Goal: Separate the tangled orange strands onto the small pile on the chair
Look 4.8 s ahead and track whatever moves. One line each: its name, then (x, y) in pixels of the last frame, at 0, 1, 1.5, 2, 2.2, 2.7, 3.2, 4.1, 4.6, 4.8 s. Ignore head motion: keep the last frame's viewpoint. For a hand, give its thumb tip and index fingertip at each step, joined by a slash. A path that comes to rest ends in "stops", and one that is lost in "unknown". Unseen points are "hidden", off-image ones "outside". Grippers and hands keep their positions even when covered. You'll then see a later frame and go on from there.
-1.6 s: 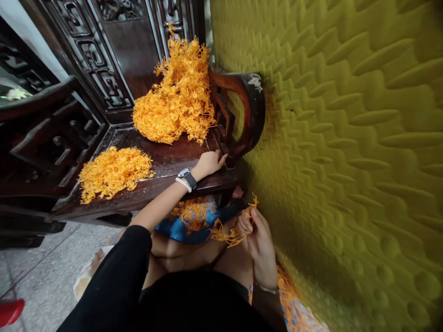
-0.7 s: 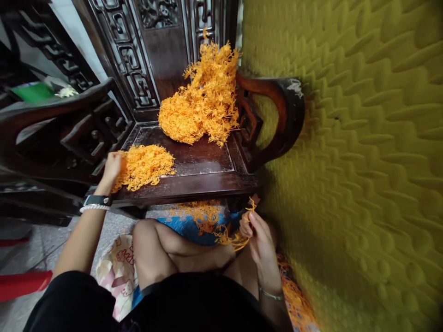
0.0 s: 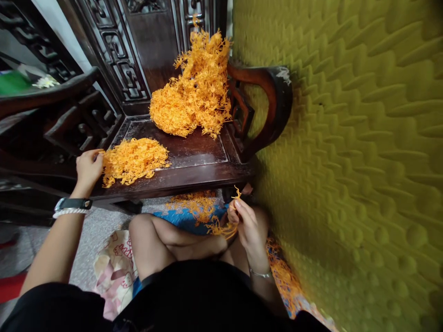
sparse orange branched stem: (226, 226) (222, 218) (185, 233) (213, 203) (227, 196) (212, 190) (230, 202) (220, 200) (212, 205) (211, 207)
right hand: (235, 199)/(235, 213) (232, 195)/(225, 204) (184, 234)/(177, 236) (214, 191)/(206, 204) (229, 177)/(228, 195) (210, 220)/(208, 201) (236, 201)/(226, 206) (232, 195)/(221, 195) (229, 199)/(222, 207) (227, 201)/(219, 209)

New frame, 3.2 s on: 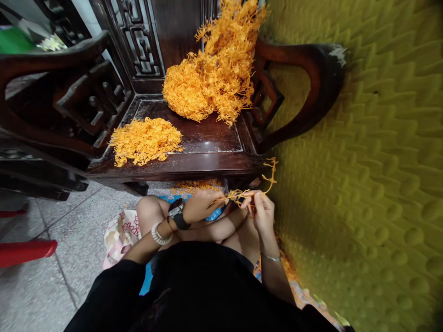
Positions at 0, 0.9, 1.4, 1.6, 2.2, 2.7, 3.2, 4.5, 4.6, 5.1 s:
sparse orange branched stem: (248, 193) (239, 189) (231, 194) (229, 196) (267, 204) (273, 188) (262, 176) (282, 264) (278, 262) hidden
small orange tuft: hidden hidden hidden hidden (167, 170) (174, 160) (180, 151) stops
left hand: (226, 199)/(221, 206) (227, 202)/(229, 202) (214, 189)/(210, 200) (208, 189)/(209, 194) (162, 169)/(163, 171) (205, 150)/(204, 140) (256, 208)/(251, 217) (204, 155)/(213, 150) (201, 156)/(208, 150) (188, 159)/(189, 150)
right hand: (255, 192)/(243, 196) (253, 186)/(240, 186) (250, 189)/(241, 197) (249, 191)/(239, 199) (315, 204)/(304, 208) (309, 187)/(315, 191) (292, 179)/(287, 188) (290, 270)/(292, 274) (282, 268)/(284, 269) (290, 257)/(289, 263)

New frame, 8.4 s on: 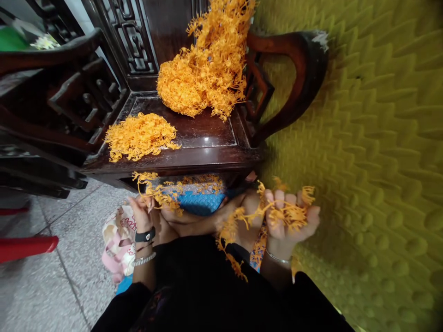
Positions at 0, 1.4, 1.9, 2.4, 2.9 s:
tangled orange sprig bunch: (239, 217) (192, 195) (202, 189) (205, 193) (208, 212)
left hand: (126, 198)/(150, 207) (166, 202)/(176, 204) (203, 218)/(208, 217) (188, 198)/(190, 188) (201, 210)/(208, 210)
right hand: (322, 205)/(297, 213) (217, 195)/(205, 193) (200, 198)/(193, 200) (203, 204)/(202, 203) (208, 202)/(206, 199)

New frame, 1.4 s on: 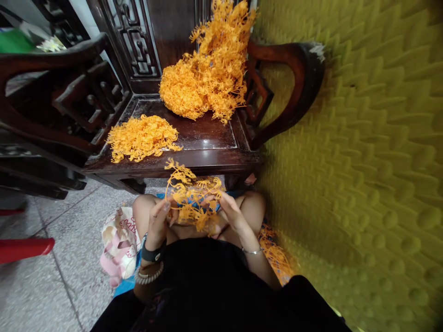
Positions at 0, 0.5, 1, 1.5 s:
tangled orange sprig bunch: (194, 196) (204, 190) (207, 194) (209, 213)
left hand: (168, 202)/(177, 205) (204, 218)/(209, 218) (190, 199)/(192, 189) (203, 211)/(209, 210)
right hand: (219, 196)/(206, 194) (202, 198)/(195, 201) (205, 204)/(203, 204) (210, 202)/(207, 200)

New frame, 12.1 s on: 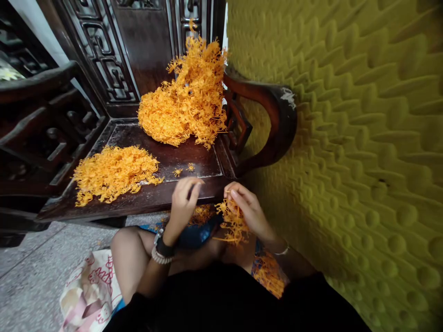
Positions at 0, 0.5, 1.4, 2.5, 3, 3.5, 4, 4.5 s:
tangled orange sprig bunch: (233, 221) (223, 236) (221, 223) (209, 226) (183, 236) (181, 237) (187, 256) (194, 258)
small orange tuft: hidden hidden hidden (254, 188) (226, 182) (205, 178) stops
left hand: (199, 184)/(204, 183) (201, 233)/(186, 249) (205, 199)/(211, 196) (183, 225)/(182, 239) (165, 215)/(167, 230) (167, 213)/(171, 222) (170, 239)/(166, 255) (184, 253)/(167, 267)
right hand: (231, 190)/(229, 201) (258, 178)/(254, 191) (229, 188)/(223, 197) (263, 183)/(257, 186) (204, 170)/(201, 174) (188, 206)/(183, 200) (194, 215)/(202, 226) (209, 198)/(214, 215)

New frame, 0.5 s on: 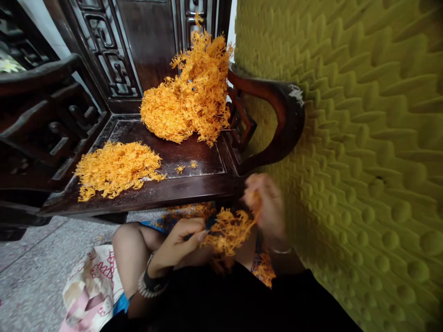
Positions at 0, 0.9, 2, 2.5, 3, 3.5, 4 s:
tangled orange sprig bunch: (227, 232) (224, 220) (212, 223) (186, 233) (185, 234) (190, 251) (198, 254)
small orange tuft: hidden hidden (259, 186) (230, 180) (209, 176) stops
left hand: (204, 230)/(190, 245) (209, 197)/(213, 193) (186, 221)/(185, 235) (169, 212)/(171, 226) (171, 209)/(174, 219) (174, 235)/(170, 251) (188, 249)/(171, 263)
right hand: (262, 176)/(258, 189) (233, 186)/(227, 195) (267, 181)/(261, 184) (207, 168)/(203, 172) (192, 203)/(187, 197) (199, 212)/(205, 223) (214, 195)/(218, 212)

